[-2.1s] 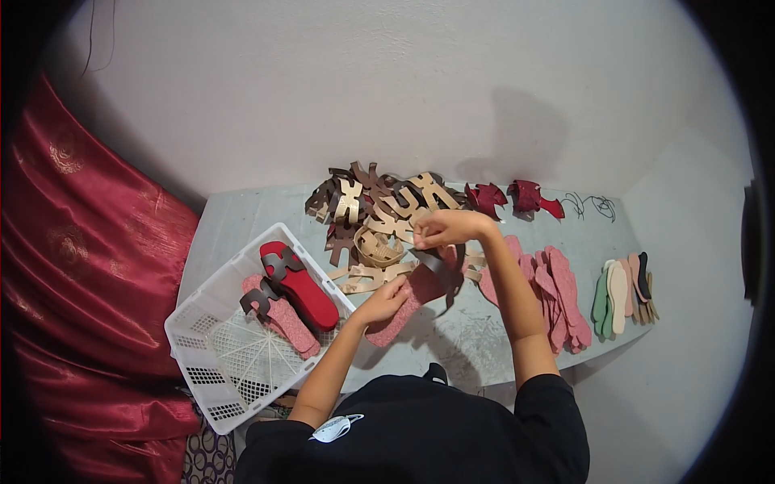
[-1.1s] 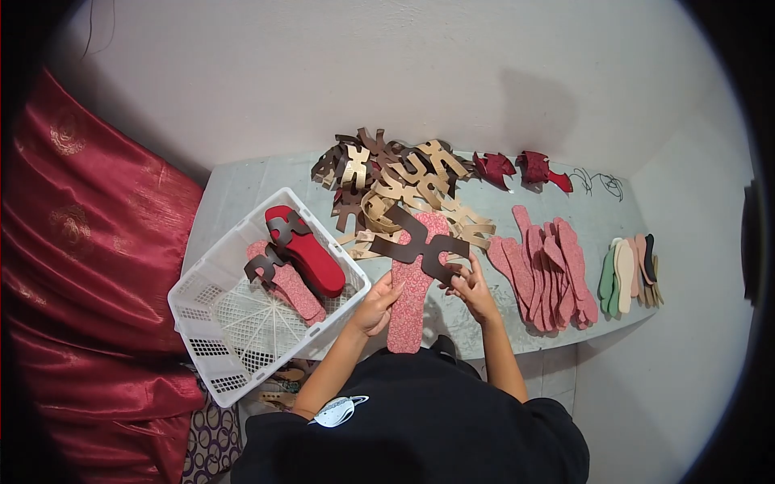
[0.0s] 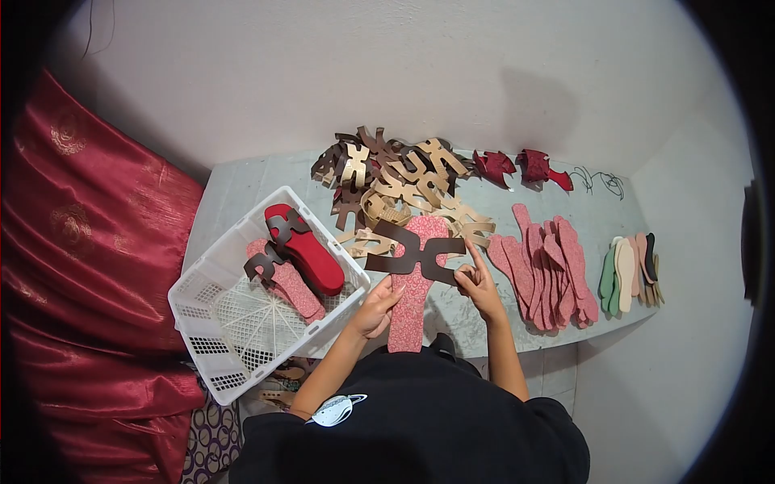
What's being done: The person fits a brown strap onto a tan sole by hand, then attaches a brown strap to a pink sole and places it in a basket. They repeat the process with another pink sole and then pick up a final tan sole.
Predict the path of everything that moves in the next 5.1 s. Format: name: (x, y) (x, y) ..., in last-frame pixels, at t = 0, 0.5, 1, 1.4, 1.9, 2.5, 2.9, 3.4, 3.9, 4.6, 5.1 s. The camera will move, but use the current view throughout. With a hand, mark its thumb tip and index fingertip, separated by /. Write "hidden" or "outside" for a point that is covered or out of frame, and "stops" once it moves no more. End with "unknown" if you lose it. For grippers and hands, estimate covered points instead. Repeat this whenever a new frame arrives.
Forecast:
pink speckled sole with tan underside: (413, 283) (410, 285) (411, 288) (409, 278) (393, 318) stops
dark brown H-shaped strap: (417, 254) (415, 256) (415, 257) (410, 257) (412, 315) stops
left hand: (403, 288)/(410, 268) (400, 289)/(407, 271) (405, 270)/(414, 267) (410, 271)/(411, 263) (404, 329)/(413, 314) (398, 346)/(413, 320) (406, 344)/(425, 325) (406, 341)/(424, 324) (405, 342)/(421, 326) (400, 345)/(422, 328) (399, 348)/(419, 325)
right hand: (455, 275)/(467, 241) (454, 277)/(465, 243) (454, 279)/(465, 244) (459, 289)/(474, 258) (462, 329)/(471, 308) (444, 347)/(437, 337) (441, 342)/(437, 337) (437, 330)/(434, 324) (430, 320)/(433, 316) (428, 319)/(430, 317) (428, 321)/(445, 288)

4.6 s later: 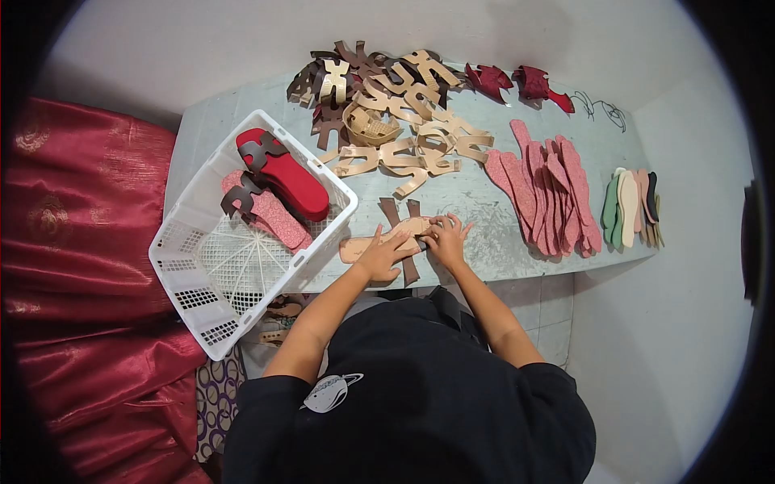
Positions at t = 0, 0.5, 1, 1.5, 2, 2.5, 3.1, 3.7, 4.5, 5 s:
left hand: (396, 271)/(419, 251) (395, 274)/(415, 247) (405, 270)/(420, 241) (404, 268)/(417, 240) (407, 251)/(415, 239) (406, 221)/(406, 204) (411, 215)/(403, 201) (420, 216)/(415, 215) (420, 230)/(420, 221) (417, 232)/(418, 225)
right hand: (424, 241)/(427, 238) (424, 242)/(442, 206) (423, 239)/(462, 206) (422, 250)/(464, 217) stops

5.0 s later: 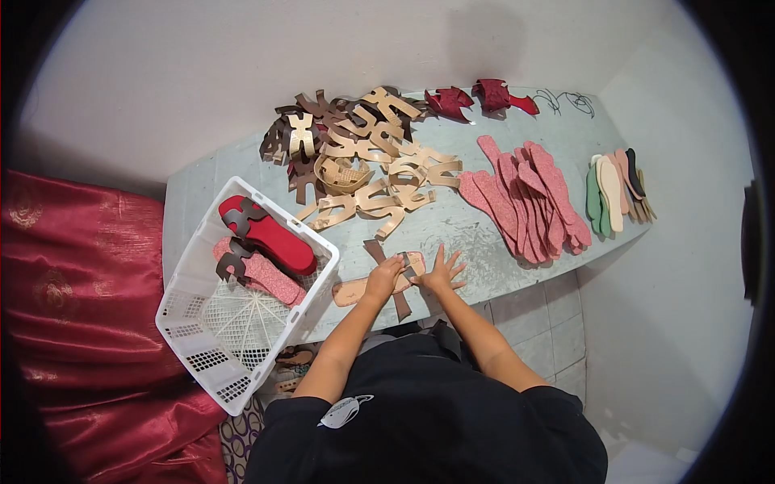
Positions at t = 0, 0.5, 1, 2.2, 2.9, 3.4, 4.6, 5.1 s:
left hand: (404, 269)/(403, 261) (400, 273)/(403, 264) (402, 274)/(404, 265) (379, 254)/(361, 240) (385, 272)/(392, 264) (388, 284)/(392, 274) (405, 315)/(393, 277) (407, 296)/(393, 276)
right hand: (411, 282)/(446, 245) (413, 283)/(449, 244) (412, 284)/(403, 247) stops

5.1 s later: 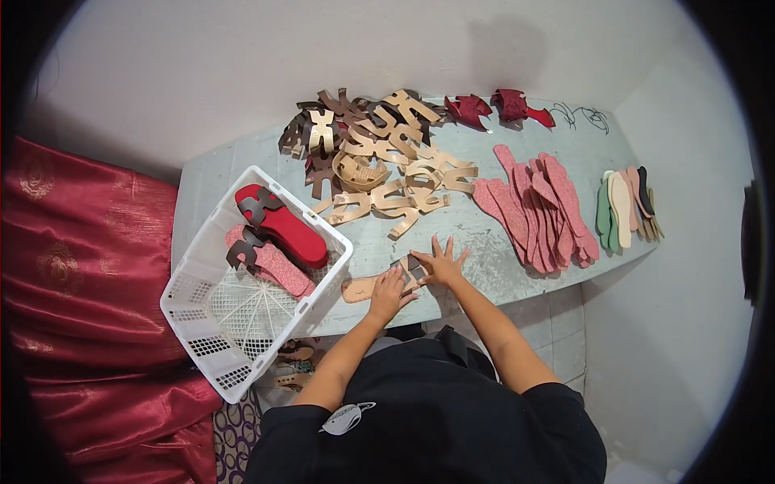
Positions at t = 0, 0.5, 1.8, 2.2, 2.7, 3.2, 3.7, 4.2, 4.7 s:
left hand: (416, 297)/(403, 276) (407, 282)/(402, 275) (407, 278)/(401, 272) (405, 280)/(402, 270) (409, 296)/(405, 270) (408, 291)/(414, 273) (411, 289)/(420, 271) stops

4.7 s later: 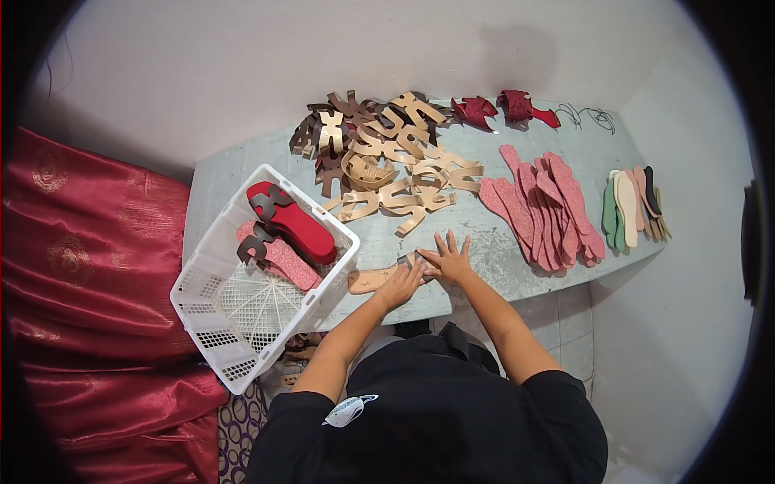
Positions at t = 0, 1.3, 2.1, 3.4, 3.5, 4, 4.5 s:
pink speckled sole with tan underside: (394, 276) (390, 259) (325, 273) (256, 269) (258, 265) (261, 262) (259, 257)
dark brown H-shaped strap: (413, 266) (398, 234) (320, 246) (237, 249) (239, 245) stops
left hand: (421, 284)/(421, 265) (395, 240)/(397, 227) (314, 259)/(319, 248) (236, 258)/(229, 250) (238, 254)/(232, 247) (242, 251)/(233, 242) (236, 247)/(231, 245)
right hand: (424, 274)/(419, 249) (417, 233)/(411, 224) (329, 233)/(324, 228) (251, 225)/(249, 235) (249, 224)/(248, 236) (250, 221)/(252, 233) (258, 222)/(257, 220)

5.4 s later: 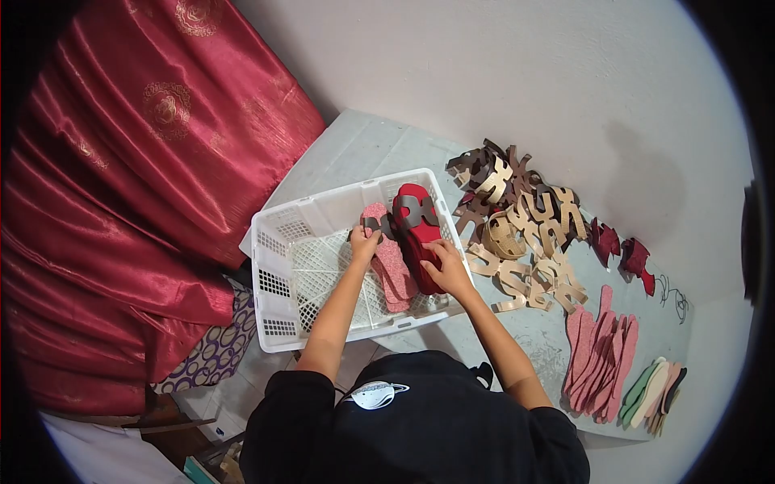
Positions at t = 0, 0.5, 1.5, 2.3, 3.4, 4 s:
pink speckled sole with tan underside: (387, 252) (388, 253) (388, 253) (388, 255) (398, 264) (398, 264)
left hand: (378, 231)/(371, 226) (379, 236)/(364, 226) (381, 234)/(353, 219) (380, 239)/(356, 218) (552, 349)/(565, 328) (584, 379)/(595, 362)

